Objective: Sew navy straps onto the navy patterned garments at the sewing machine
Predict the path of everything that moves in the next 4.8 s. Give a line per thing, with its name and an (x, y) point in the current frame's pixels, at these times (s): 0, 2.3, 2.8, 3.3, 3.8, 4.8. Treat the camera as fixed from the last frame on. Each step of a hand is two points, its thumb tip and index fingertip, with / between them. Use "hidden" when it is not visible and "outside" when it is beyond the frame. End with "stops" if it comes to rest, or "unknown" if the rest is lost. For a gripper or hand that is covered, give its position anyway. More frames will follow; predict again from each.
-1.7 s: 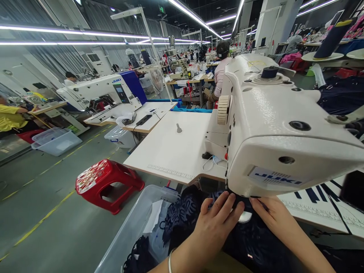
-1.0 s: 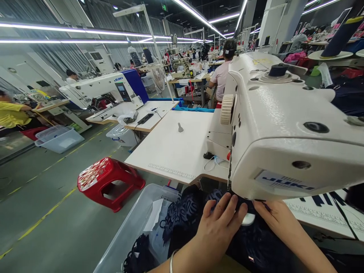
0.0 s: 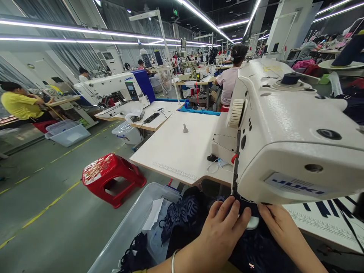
navy patterned garment: (256, 249) (252, 258) (252, 263) (257, 270) (267, 268) (252, 261)
left hand: (241, 226)/(250, 212) (233, 213)/(229, 217) (239, 232)/(245, 234) (249, 234)/(249, 235) (259, 241)/(259, 240) (249, 246)/(248, 242)
right hand: (258, 204)/(258, 213) (267, 238)/(262, 228) (258, 235)/(251, 225) (260, 236)/(251, 217) (273, 238)/(267, 222) (256, 243)/(251, 248)

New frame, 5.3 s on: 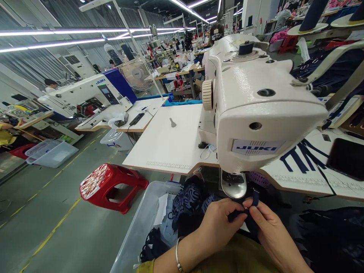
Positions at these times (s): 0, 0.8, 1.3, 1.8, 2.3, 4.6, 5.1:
navy patterned garment: (246, 226) (247, 226) (248, 225) (248, 221) (252, 217) hidden (218, 203)
navy strap: (255, 199) (269, 222) (256, 195) hidden hidden hidden hidden
left hand: (243, 216)/(246, 214) (247, 218)/(247, 209) (245, 211)/(240, 205) (237, 206)/(242, 196) (238, 201)/(240, 188) unknown
right hand: (250, 206)/(244, 204) (254, 221)/(257, 226) (247, 200)/(246, 200) (238, 181)/(242, 177) (242, 170)/(237, 166) unknown

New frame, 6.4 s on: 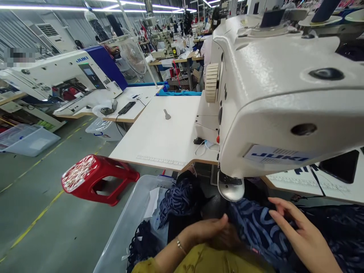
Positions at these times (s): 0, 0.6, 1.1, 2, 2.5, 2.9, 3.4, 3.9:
navy patterned garment: (256, 229) (245, 217) (243, 222) (245, 220) (244, 220) (241, 212) (243, 210) (247, 213)
right hand: (271, 211)/(268, 202) (227, 229)/(219, 211) (244, 188)/(248, 193) (241, 178)/(236, 179) (242, 178)/(235, 178) (241, 178)/(237, 173) (250, 193)/(248, 190) (271, 203)/(266, 201)

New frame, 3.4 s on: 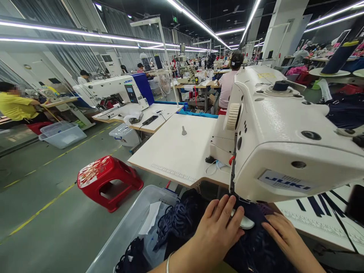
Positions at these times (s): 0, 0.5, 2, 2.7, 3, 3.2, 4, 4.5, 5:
navy patterned garment: (255, 243) (259, 243) (257, 246) (265, 245) (265, 247) (261, 246) (257, 249) (258, 249) (262, 247)
navy strap: hidden hidden hidden (317, 185) (327, 192) (320, 187) (255, 205) (250, 204) hidden
left hand: (243, 231)/(242, 209) (209, 205)/(212, 206) (236, 226)/(242, 210) (232, 219)/(245, 209) (238, 222)/(246, 209) (238, 229)/(242, 225) (243, 230)/(252, 224) (245, 232)/(255, 222) (250, 234)/(255, 219)
right hand: (263, 226)/(261, 223) (286, 238)/(281, 236) (255, 200)/(252, 202) (306, 192)/(309, 193) (327, 187)/(327, 196) (326, 194)/(313, 193) (254, 202)/(262, 213) (253, 201)/(252, 203) (256, 199)/(250, 193)

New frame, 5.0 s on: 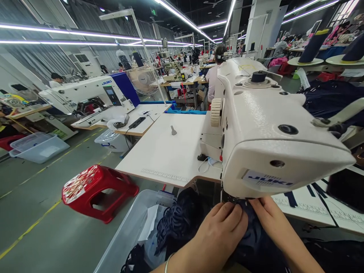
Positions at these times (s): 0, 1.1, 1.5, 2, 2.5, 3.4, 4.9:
navy patterned garment: (255, 241) (259, 235) (259, 235) (256, 237) (257, 239) (257, 236) (216, 231)
left hand: (242, 230)/(247, 214) (249, 226)/(245, 205) (248, 224)/(244, 205) (248, 225)/(240, 204) (248, 226)/(244, 208) (251, 224)/(244, 203) (162, 197)/(160, 196)
right hand: (247, 193)/(242, 187) (240, 177)/(239, 170) (236, 184)/(237, 187) (235, 185)/(235, 185) (244, 185)/(237, 182) (239, 184)/(232, 178) unknown

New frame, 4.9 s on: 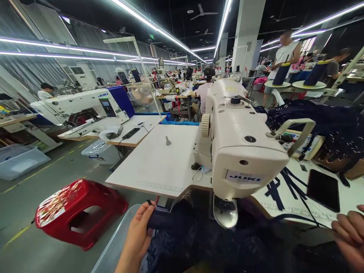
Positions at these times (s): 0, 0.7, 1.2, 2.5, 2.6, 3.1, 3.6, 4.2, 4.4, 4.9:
navy patterned garment: (210, 239) (238, 263) (238, 267) (240, 262) (241, 263) (239, 266) (240, 269) (242, 269) (238, 266) (235, 253)
navy strap: hidden (232, 232) (235, 240) (243, 232) (249, 227) (251, 234) (263, 245) (260, 241) (249, 230) (231, 209)
left hand: (157, 207)/(154, 207) (224, 233)/(229, 234) (229, 242)/(237, 244) (249, 254)/(233, 246) (249, 254)/(236, 249) (241, 246)/(236, 248) (235, 246)/(239, 248) (239, 243)/(233, 245) (234, 235)/(227, 236) (218, 226)/(221, 214)

